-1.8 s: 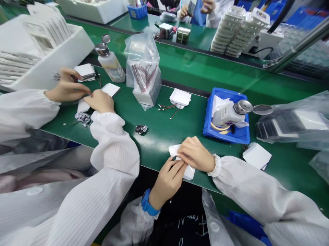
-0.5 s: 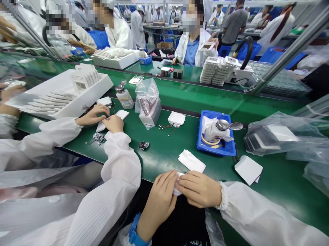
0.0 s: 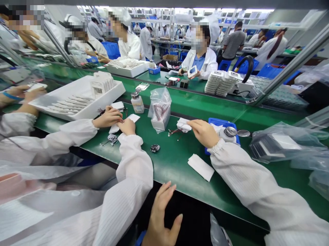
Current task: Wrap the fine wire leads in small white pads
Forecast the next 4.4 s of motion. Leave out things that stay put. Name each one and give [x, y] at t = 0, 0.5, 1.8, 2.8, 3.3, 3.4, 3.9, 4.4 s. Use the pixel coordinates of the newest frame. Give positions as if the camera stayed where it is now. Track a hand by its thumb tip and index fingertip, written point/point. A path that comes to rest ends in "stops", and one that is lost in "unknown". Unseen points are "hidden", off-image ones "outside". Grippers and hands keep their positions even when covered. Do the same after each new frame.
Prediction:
white square panel with wire leads: [255, 175] [255, 175] [193, 188] [186, 176] [187, 180] [187, 180] [187, 179] [185, 178]
left hand: [176, 213]/[173, 192] [182, 218]/[190, 210] [194, 183]/[196, 180] [188, 173]/[191, 170] [190, 176]/[192, 175] [190, 176]/[192, 173] [189, 174]/[191, 173] [187, 173]/[190, 173]
right hand: [192, 129]/[185, 127] [220, 162]/[212, 154] [193, 180]/[186, 172] [183, 167]/[178, 164] [182, 168]/[177, 164] [182, 169]/[177, 165] [184, 170]/[178, 168] [184, 171]/[178, 170]

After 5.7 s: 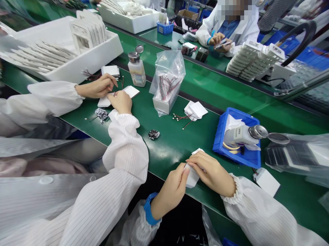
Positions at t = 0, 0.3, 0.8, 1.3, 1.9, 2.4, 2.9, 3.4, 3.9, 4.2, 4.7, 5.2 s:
white square panel with wire leads: [191, 176] [191, 177] [191, 175] [191, 176] [191, 176] [198, 170] [204, 173] [202, 171] [201, 170] [202, 169] [198, 170] [187, 163]
left hand: [188, 168]/[190, 176] [187, 167]/[191, 174] [187, 167]/[189, 174] [187, 168]/[191, 173] [187, 167]/[191, 173] [189, 170]/[195, 163] [194, 177]/[201, 166] [195, 177]/[202, 164] [192, 177]/[199, 164] [196, 178]/[203, 164] [193, 176]/[200, 164] [181, 168]/[188, 158]
right hand: [192, 164]/[185, 164] [190, 165]/[185, 164] [190, 162]/[185, 164] [189, 165]/[184, 164] [189, 163]/[183, 163] [195, 166]/[194, 165] [198, 173]/[200, 178] [201, 175]/[198, 176] [197, 175]/[200, 174] [197, 173]/[199, 176] [203, 170]/[203, 174] [214, 161]/[212, 165]

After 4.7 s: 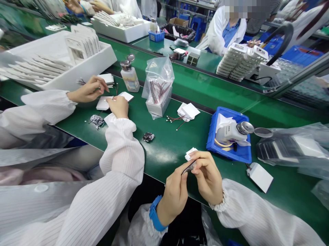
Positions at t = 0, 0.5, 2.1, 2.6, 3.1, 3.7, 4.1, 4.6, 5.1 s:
white square panel with wire leads: [189, 167] [179, 162] hidden hidden [158, 212] [181, 179] [184, 182] stops
folded white wiping cloth: [192, 153] [192, 153] [192, 153] [192, 153] [192, 153] [193, 165] [276, 117] [254, 126] [264, 126]
left hand: [185, 174]/[191, 162] [174, 167]/[180, 157] unknown
right hand: [194, 167]/[193, 170] [203, 157]/[202, 161] [142, 138]/[153, 133] [146, 140]/[149, 131] [170, 140]/[167, 137] [193, 158]/[192, 157] [280, 113]/[283, 115] [251, 136]/[243, 127] [269, 125]/[259, 119]

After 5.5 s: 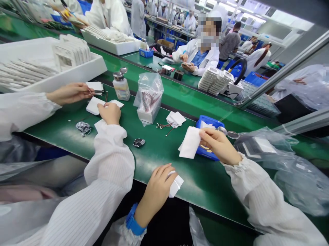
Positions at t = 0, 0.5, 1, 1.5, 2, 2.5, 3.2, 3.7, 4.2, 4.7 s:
white square panel with wire leads: [174, 184] [169, 178] [168, 173] [168, 172] [167, 171] [168, 167] [168, 167] [169, 167] [172, 182] [200, 176]
folded white wiping cloth: [190, 142] [176, 157] [174, 158] [173, 162] [179, 156] [184, 168] [182, 170] [187, 159] stops
left hand: [169, 178]/[178, 175] [169, 184]/[177, 179] [167, 184]/[175, 180] [168, 183]/[175, 180] [167, 182]/[174, 178] [165, 180]/[172, 173] [165, 180]/[173, 173] [164, 180]/[171, 172] [163, 194]/[174, 179] [180, 180]/[195, 169]
right hand: [199, 132]/[194, 135] [178, 163]/[170, 160] [173, 165]/[167, 164] [172, 166]/[166, 166] [180, 158]/[175, 156] [180, 174]/[175, 173] [180, 175]/[175, 172] [191, 158]/[188, 151] [186, 168]/[180, 160] [199, 171]/[187, 167]

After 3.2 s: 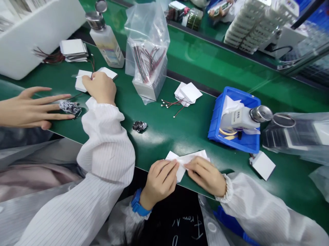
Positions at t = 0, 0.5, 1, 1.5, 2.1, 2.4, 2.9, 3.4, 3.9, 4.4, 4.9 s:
white square panel with wire leads: [175, 167] [178, 165] [177, 178] [191, 170] [197, 157] [193, 152] [193, 157] [190, 159] [191, 161] [187, 159] [189, 87]
folded white wiping cloth: [193, 159] [200, 147] [196, 146] stops
left hand: [172, 171]/[181, 165] [171, 170]/[179, 163] [169, 186]/[182, 170] [191, 180]/[214, 170] [200, 178]/[191, 143] [186, 171]/[188, 145] [176, 172]/[185, 148] [165, 173]/[182, 154] [168, 178]/[185, 158] [175, 176]/[186, 153] [146, 173]/[142, 147]
right hand: [190, 166]/[185, 164] [207, 149]/[204, 140] [198, 159]/[193, 152] [221, 176]/[202, 166] [214, 169]/[220, 159] [203, 169]/[208, 164] [196, 184]/[185, 195] [191, 189]/[180, 199] [202, 169]/[200, 174] [201, 152]/[196, 148] [198, 76]/[199, 82]

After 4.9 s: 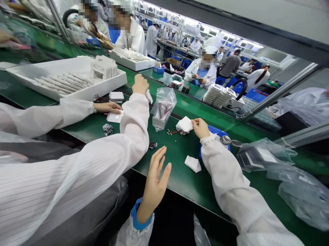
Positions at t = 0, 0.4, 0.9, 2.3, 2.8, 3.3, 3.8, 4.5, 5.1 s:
white square panel with wire leads: [246, 181] [246, 181] [241, 181] [199, 171] [188, 169] [185, 169] stops
left hand: [169, 163]/[167, 149] [170, 167]/[172, 155] [185, 175]/[189, 167] [189, 172]/[189, 165] [185, 167]/[190, 172] [183, 167]/[189, 173] [144, 104]/[152, 112] [185, 170]/[182, 180] [183, 167]/[179, 180]
right hand: [191, 119]/[191, 122] [218, 174]/[214, 169] [250, 191]/[241, 181] [198, 158]/[192, 154] [187, 160]/[181, 155] [187, 161]/[181, 156] [182, 163]/[177, 157] stops

